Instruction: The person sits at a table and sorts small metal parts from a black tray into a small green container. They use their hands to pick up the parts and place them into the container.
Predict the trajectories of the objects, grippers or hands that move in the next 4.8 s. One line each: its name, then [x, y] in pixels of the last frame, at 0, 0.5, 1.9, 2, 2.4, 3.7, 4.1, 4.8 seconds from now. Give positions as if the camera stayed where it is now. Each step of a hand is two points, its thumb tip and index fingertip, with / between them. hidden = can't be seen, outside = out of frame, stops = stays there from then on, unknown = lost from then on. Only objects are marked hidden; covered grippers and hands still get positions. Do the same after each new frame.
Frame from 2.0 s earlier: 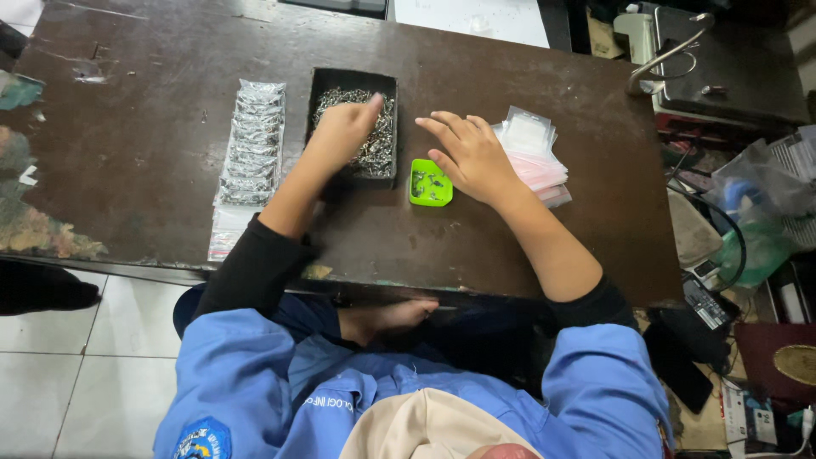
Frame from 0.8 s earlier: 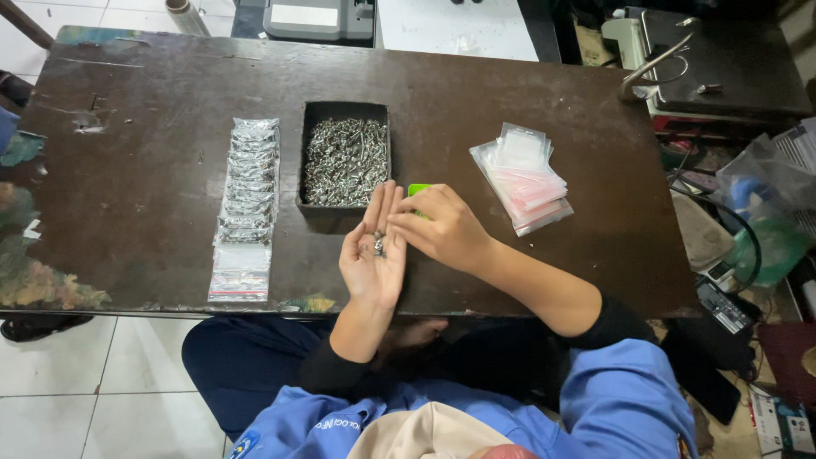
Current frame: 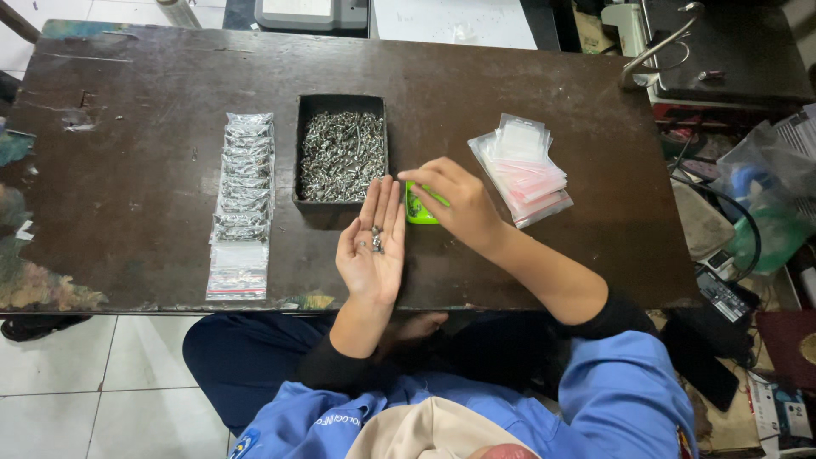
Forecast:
right hand: [414, 186]/[402, 176] [404, 192]/[397, 174] [409, 195]/[417, 194] [417, 183]/[425, 184] [419, 182]/[435, 188] [391, 241]/[381, 233] [414, 189]/[404, 163] [398, 217]/[388, 209]

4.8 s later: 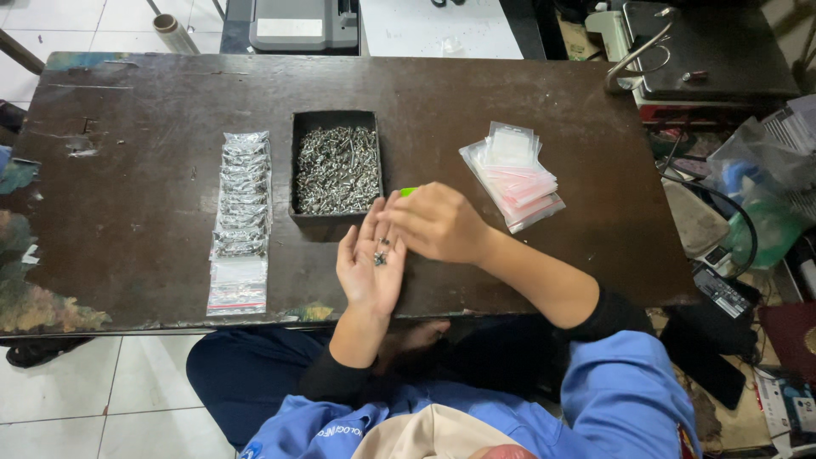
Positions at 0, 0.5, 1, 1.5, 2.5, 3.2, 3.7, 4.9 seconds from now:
left hand: [352, 227]/[379, 198] [348, 232]/[378, 196] [343, 234]/[371, 197] [340, 232]/[367, 199] [340, 233]/[366, 199] [329, 239]/[354, 200] [328, 239]/[351, 202] [345, 233]/[373, 205]
right hand: [391, 226]/[381, 218] [382, 250]/[384, 240] [383, 246]/[377, 237] [398, 211]/[385, 207] [388, 232]/[382, 225] [383, 249]/[383, 241] [403, 209]/[406, 204] [387, 272]/[378, 263]

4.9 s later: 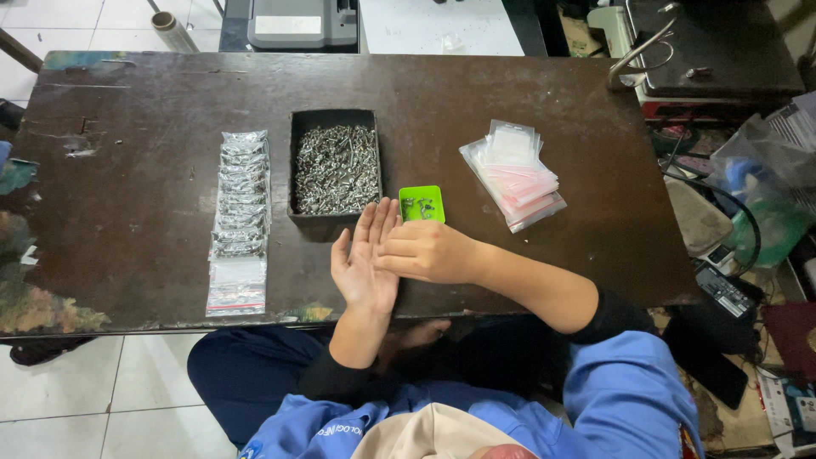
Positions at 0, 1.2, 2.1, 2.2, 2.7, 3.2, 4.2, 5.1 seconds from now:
right hand: [386, 273]/[377, 264] [398, 216]/[404, 208] [382, 277]/[374, 267] [381, 277]/[375, 267] [385, 270]/[375, 263] [412, 194]/[413, 190] [383, 271]/[377, 261] [412, 192]/[410, 184]

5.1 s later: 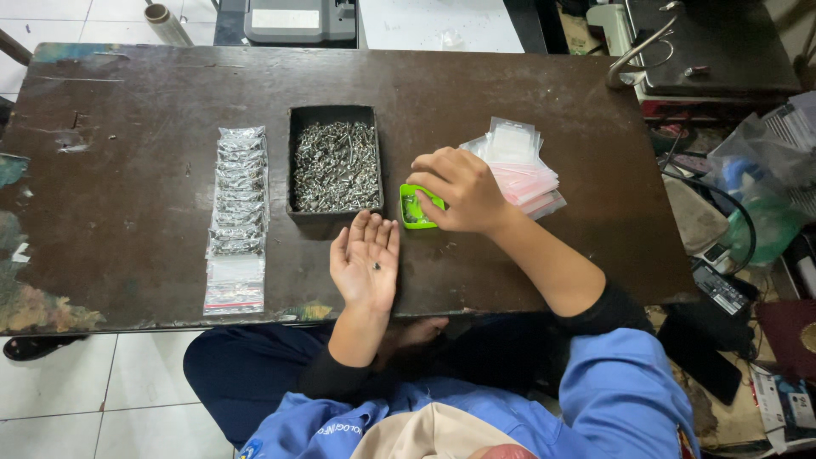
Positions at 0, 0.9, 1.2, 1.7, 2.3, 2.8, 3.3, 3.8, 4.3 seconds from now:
right hand: [413, 190]/[411, 182] [385, 263]/[385, 254] [386, 249]/[388, 241] [387, 267]/[381, 258] [390, 243]/[389, 233] [405, 210]/[413, 202] [382, 276]/[381, 268] [384, 271]/[377, 261] [394, 216]/[398, 207]

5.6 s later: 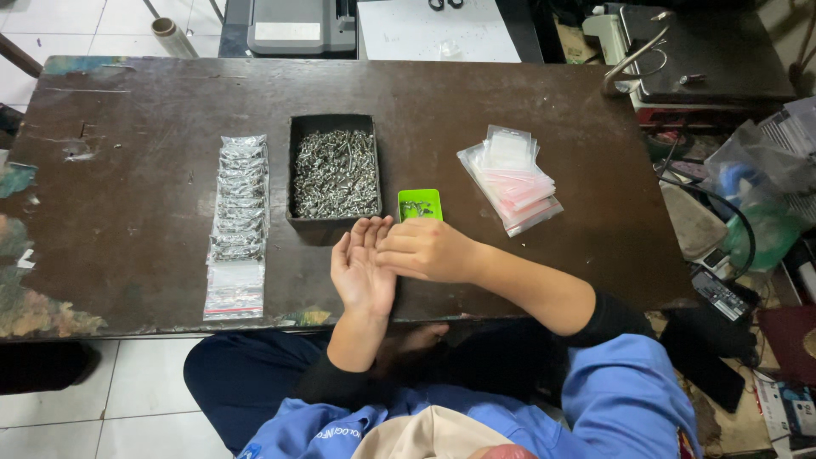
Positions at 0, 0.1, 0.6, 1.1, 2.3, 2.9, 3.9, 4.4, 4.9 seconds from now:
handful of small metal parts: hidden hidden hidden hidden hidden [332, 169] [380, 245] [371, 248] [367, 248]
left hand: [344, 240]/[364, 224] [343, 238]/[364, 223] [338, 238]/[359, 230] [374, 195]/[353, 177] [367, 186]/[354, 184] [372, 161]/[355, 193] [341, 217]/[378, 183] [326, 228]/[365, 192] [322, 233]/[357, 195]
right hand: [386, 270]/[378, 259] [382, 253]/[378, 247] [414, 206]/[403, 198] [411, 204]/[402, 203] [403, 216]/[398, 218] [402, 219]/[396, 219] [386, 231]/[381, 224] [406, 200]/[407, 192] [423, 235]/[409, 186]

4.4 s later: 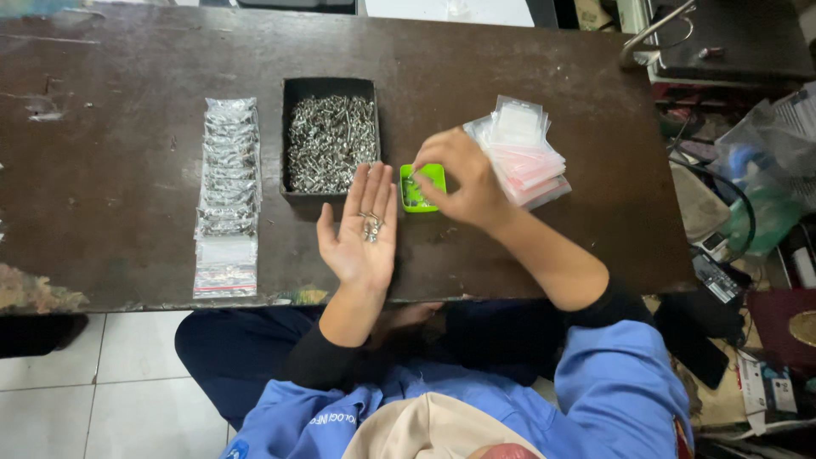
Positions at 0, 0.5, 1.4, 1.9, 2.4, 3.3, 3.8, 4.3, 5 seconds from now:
right hand: [411, 177]/[412, 168] [426, 214]/[413, 161] [388, 217]/[389, 204] [405, 183]/[407, 172] [392, 213]/[388, 200] [387, 226]/[386, 220] [418, 165]/[419, 162] [392, 208]/[387, 197] [405, 182]/[410, 176]

